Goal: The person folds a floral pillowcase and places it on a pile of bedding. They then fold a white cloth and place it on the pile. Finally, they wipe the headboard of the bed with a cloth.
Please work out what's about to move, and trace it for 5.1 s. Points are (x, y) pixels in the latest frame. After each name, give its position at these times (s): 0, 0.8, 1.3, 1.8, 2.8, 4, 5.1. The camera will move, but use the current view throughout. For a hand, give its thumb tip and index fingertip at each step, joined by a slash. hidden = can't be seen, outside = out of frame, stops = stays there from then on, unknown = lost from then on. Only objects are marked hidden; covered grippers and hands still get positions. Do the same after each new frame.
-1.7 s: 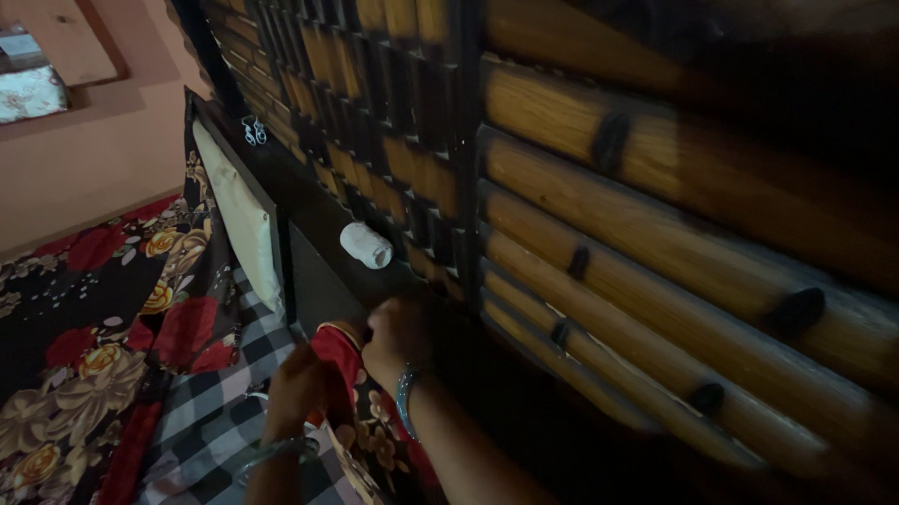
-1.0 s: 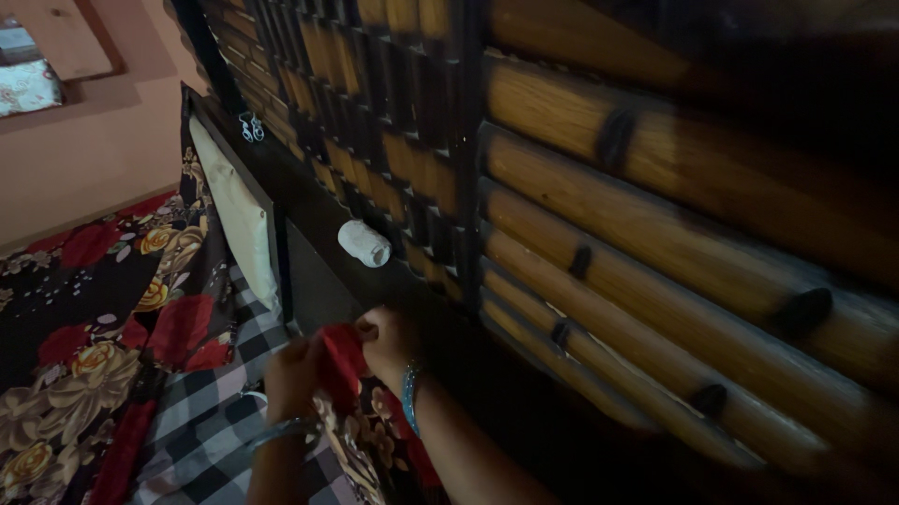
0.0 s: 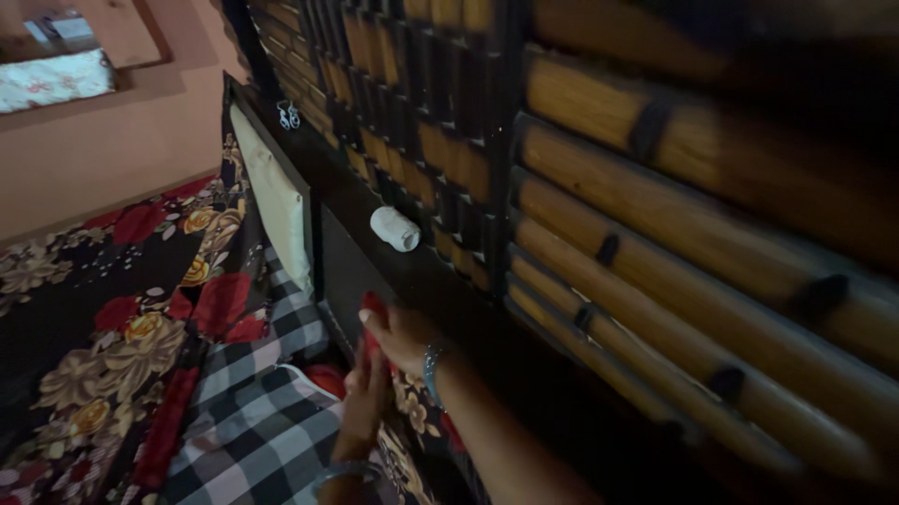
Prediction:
black floral cloth with red roses: (414, 435) (443, 501) outside outside outside outside outside
left hand: (380, 370)/(370, 341) (447, 437)/(447, 460) (454, 410)/(461, 410) (465, 440)/(462, 426) (419, 384)/(372, 360) (410, 396)/(387, 375) (373, 406)/(383, 398)
right hand: (363, 313)/(379, 327) (417, 369)/(443, 399) (474, 418)/(513, 452) (485, 452)/(490, 420) (474, 429)/(475, 438) (415, 378)/(400, 372) (406, 412)/(399, 401)

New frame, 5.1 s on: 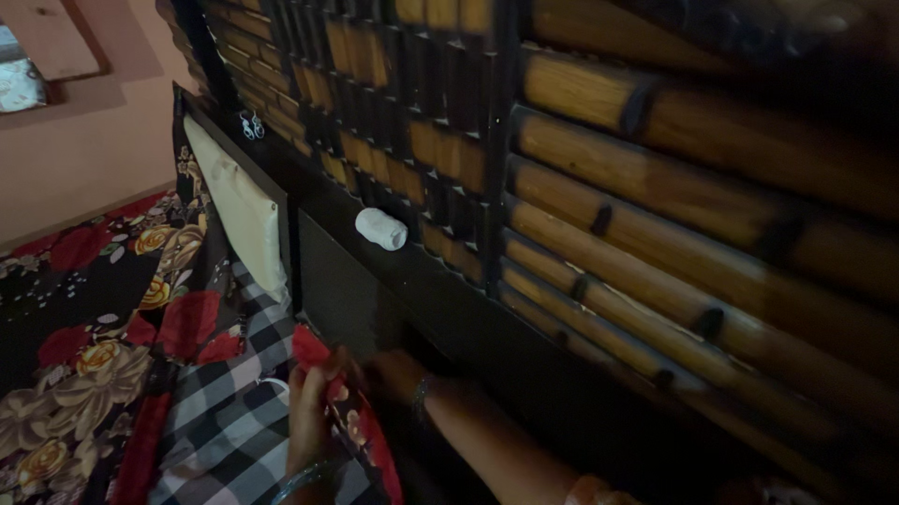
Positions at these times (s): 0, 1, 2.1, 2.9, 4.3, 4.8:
black floral cloth with red roses: (360, 442) (366, 449) (431, 486) (446, 499) outside outside
left hand: (335, 353)/(345, 358) (323, 359)/(333, 354) (414, 377)/(400, 349) (424, 403)/(392, 380) (494, 446)/(488, 465) (499, 441)/(503, 461)
right hand: (368, 380)/(362, 373) (391, 372)/(386, 366) (408, 368)/(408, 370) (424, 376)/(416, 369) (474, 398)/(471, 395) (506, 425)/(496, 424)

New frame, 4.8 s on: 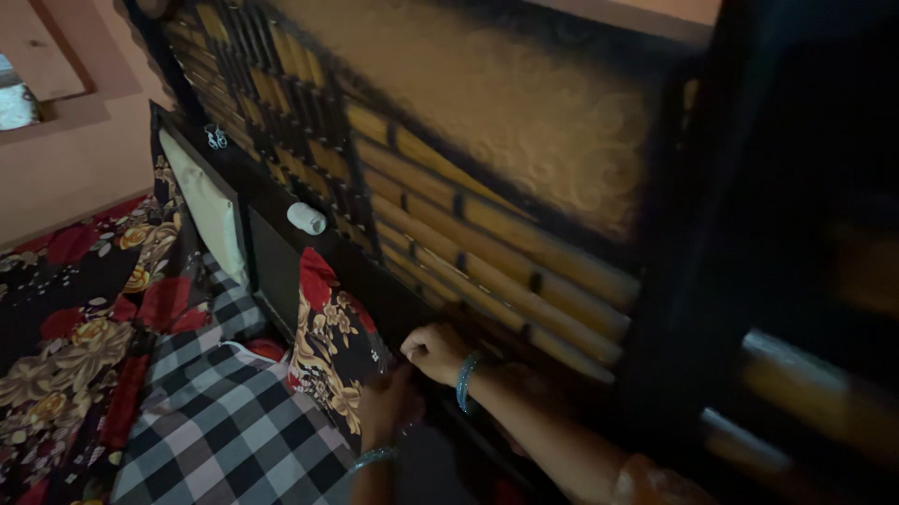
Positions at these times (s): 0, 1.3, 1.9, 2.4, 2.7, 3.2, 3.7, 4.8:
black floral cloth with red roses: (407, 442) (371, 426) (421, 457) (420, 443) (418, 440) (401, 429) (396, 432) (384, 435)
left hand: (407, 363)/(413, 381) (433, 421)/(415, 402) outside/(514, 493) (507, 440)/(499, 447) (500, 440)/(489, 438) (508, 472)/(483, 447) (509, 490)/(487, 473) outside/(523, 450)
right hand: (412, 350)/(405, 351) (435, 407)/(422, 391) (495, 448)/(473, 433) (544, 469)/(514, 453) (556, 475)/(523, 441) (531, 481)/(516, 448) (539, 494)/(506, 437) (507, 462)/(480, 445)

